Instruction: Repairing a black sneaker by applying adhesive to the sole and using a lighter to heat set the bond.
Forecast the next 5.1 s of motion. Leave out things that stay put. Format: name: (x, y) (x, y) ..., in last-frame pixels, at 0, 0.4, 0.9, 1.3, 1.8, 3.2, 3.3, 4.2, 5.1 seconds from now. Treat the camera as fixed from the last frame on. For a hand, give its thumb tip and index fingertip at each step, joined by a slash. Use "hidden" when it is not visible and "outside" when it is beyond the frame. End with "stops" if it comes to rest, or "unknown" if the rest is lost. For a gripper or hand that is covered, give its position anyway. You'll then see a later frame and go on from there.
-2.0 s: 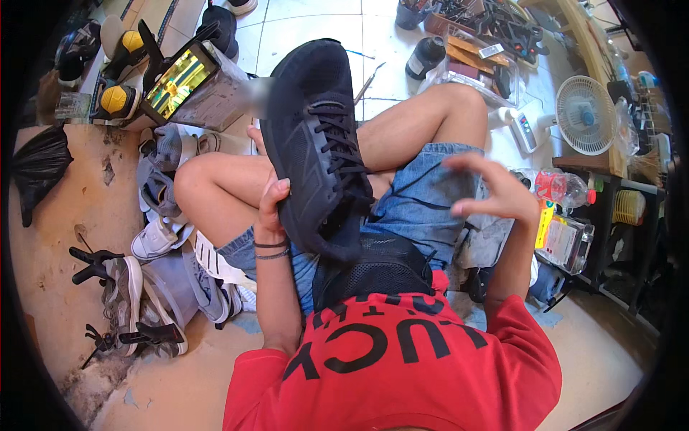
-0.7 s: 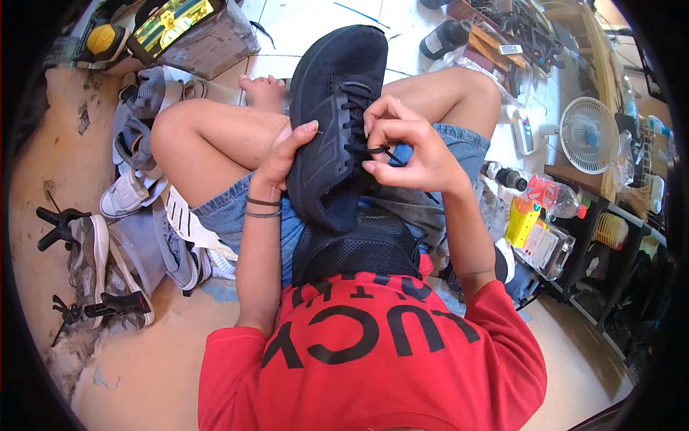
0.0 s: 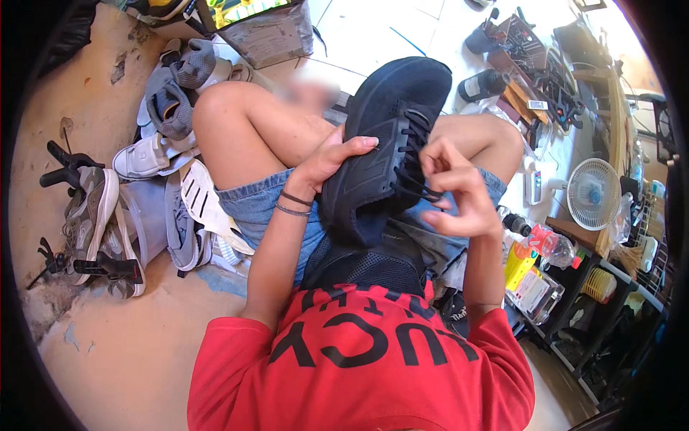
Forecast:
black sneaker: (382, 145) (390, 106) (414, 76) (393, 67) (396, 80) (422, 108) (421, 106) (408, 91) (400, 117)
black shoelace: (415, 167) (428, 149) (424, 137) (440, 137) (408, 85) (453, 140) (460, 141) (493, 138) (446, 124)
left hand: (373, 138)/(382, 125) (385, 106)/(385, 76) (411, 92)/(408, 43) (395, 77)/(393, 34) (361, 65)/(390, 76) (423, 117)/(425, 76) (420, 116)/(421, 75) (409, 98)/(411, 54) (377, 101)/(389, 88)
right hand: (428, 217)/(444, 203) (426, 187)/(444, 178) (423, 163)/(447, 176) (463, 248)/(469, 233) (479, 172)/(489, 163) (460, 155)/(474, 152) (480, 158)/(493, 156) (568, 177)/(571, 195) (437, 131)/(446, 117)

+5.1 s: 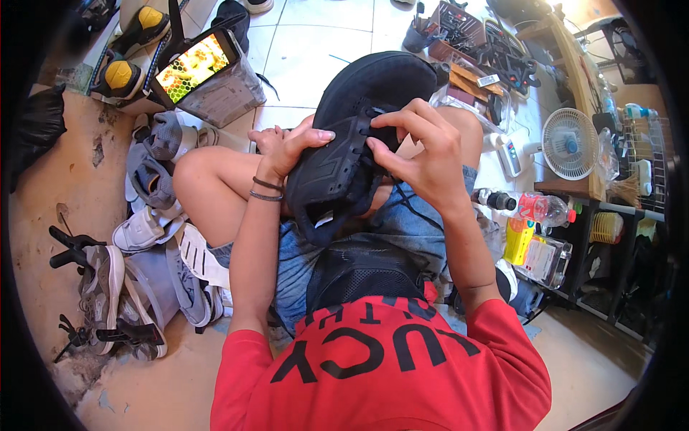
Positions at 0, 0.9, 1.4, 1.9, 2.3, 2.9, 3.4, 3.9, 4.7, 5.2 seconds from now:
black sneaker: (350, 140) (355, 145) (352, 142) (353, 136) (352, 123) (342, 110) (337, 100) (326, 90) (325, 98) (324, 106)
black shoelace: (383, 135) (392, 158) (386, 152) (391, 148) (388, 141) (391, 121) (400, 134) (418, 123) (356, 111) (349, 91)
left hand: (323, 134)/(335, 116) (342, 135)/(348, 117) (340, 133)/(347, 117) (336, 126)/(348, 106) (338, 117)/(342, 92) (334, 110)/(329, 74) (329, 102)/(323, 69) (325, 95)/(307, 66) (300, 107)/(311, 82) (307, 116)/(315, 90)
right hand: (378, 144)/(381, 129) (379, 152)/(388, 146) (380, 156)/(386, 143) (406, 186)/(422, 169) (402, 175)/(419, 165) (410, 124)/(417, 124) (449, 224)/(469, 209) (581, 309)/(557, 276) (421, 151)/(423, 139) (347, 100)/(354, 84)

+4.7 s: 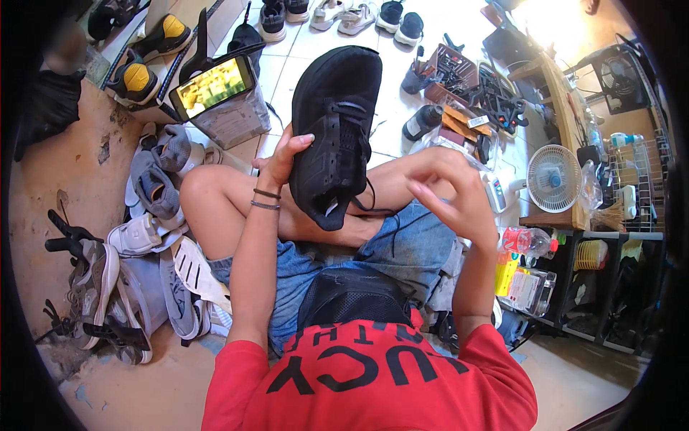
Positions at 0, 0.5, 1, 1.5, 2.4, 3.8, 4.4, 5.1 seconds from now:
black sneaker: (332, 131) (330, 139) (355, 144) (351, 149) (356, 142) (334, 142) (327, 149) (343, 210)
black shoelace: (358, 145) (355, 127) (383, 146) (390, 139) (412, 130) (461, 135) (437, 160) (352, 195)
left hand: (309, 137)/(319, 115) (314, 146)/(322, 122) (351, 148)/(348, 112) (347, 151)/(343, 117) (351, 147)/(343, 113) (322, 144)/(323, 112) (286, 146)/(318, 135) (299, 216)/(328, 200)
right hand: (415, 185)/(417, 175) (353, 135)/(360, 121) (381, 141)/(388, 136) (384, 143)/(399, 139) (428, 102)/(439, 112) (564, 121)/(545, 131) (530, 187)/(531, 197) (421, 185)/(425, 140)

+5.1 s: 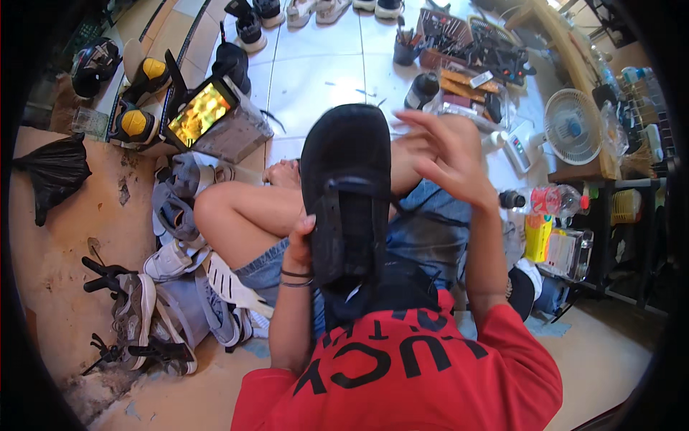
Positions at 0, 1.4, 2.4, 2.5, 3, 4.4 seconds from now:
black sneaker: (347, 205) (360, 185) (344, 178) (349, 175) (344, 184) (344, 188)
black shoelace: (353, 187) (382, 184) (427, 204) stops
left hand: (303, 220)/(331, 197) (355, 249)/(309, 166) unknown
right hand: (410, 167)/(404, 118) (401, 184)/(381, 172) (387, 185)/(362, 174) (391, 185)/(366, 173) (385, 187)/(362, 177) (381, 186)/(360, 178)

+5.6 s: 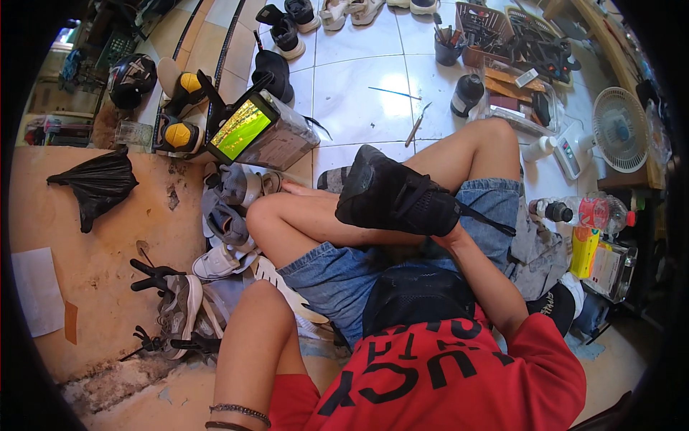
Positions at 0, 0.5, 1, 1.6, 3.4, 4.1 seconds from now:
black sneaker: (395, 196) (397, 197) (397, 196) (398, 195) (382, 210) (388, 209)
black shoelace: (477, 217) (479, 215) (479, 216) (478, 216) (459, 206) (464, 208)
left hand: outside outside outside outside (222, 402)/(208, 399) (206, 392)/(174, 397)

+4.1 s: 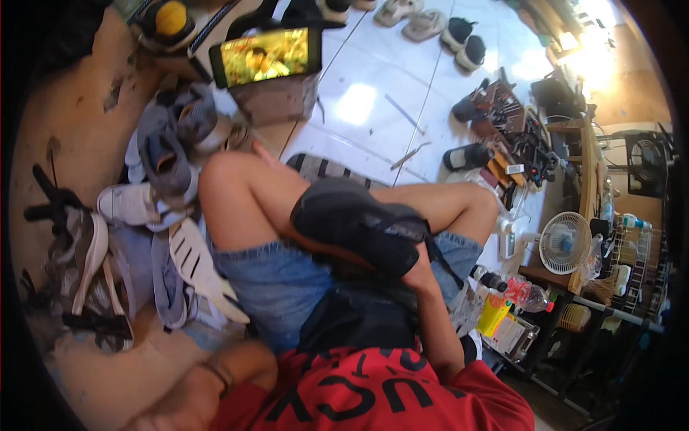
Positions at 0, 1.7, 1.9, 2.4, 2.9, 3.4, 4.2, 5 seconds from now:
black sneaker: (358, 223) hidden hidden hidden hidden (359, 243) hidden hidden

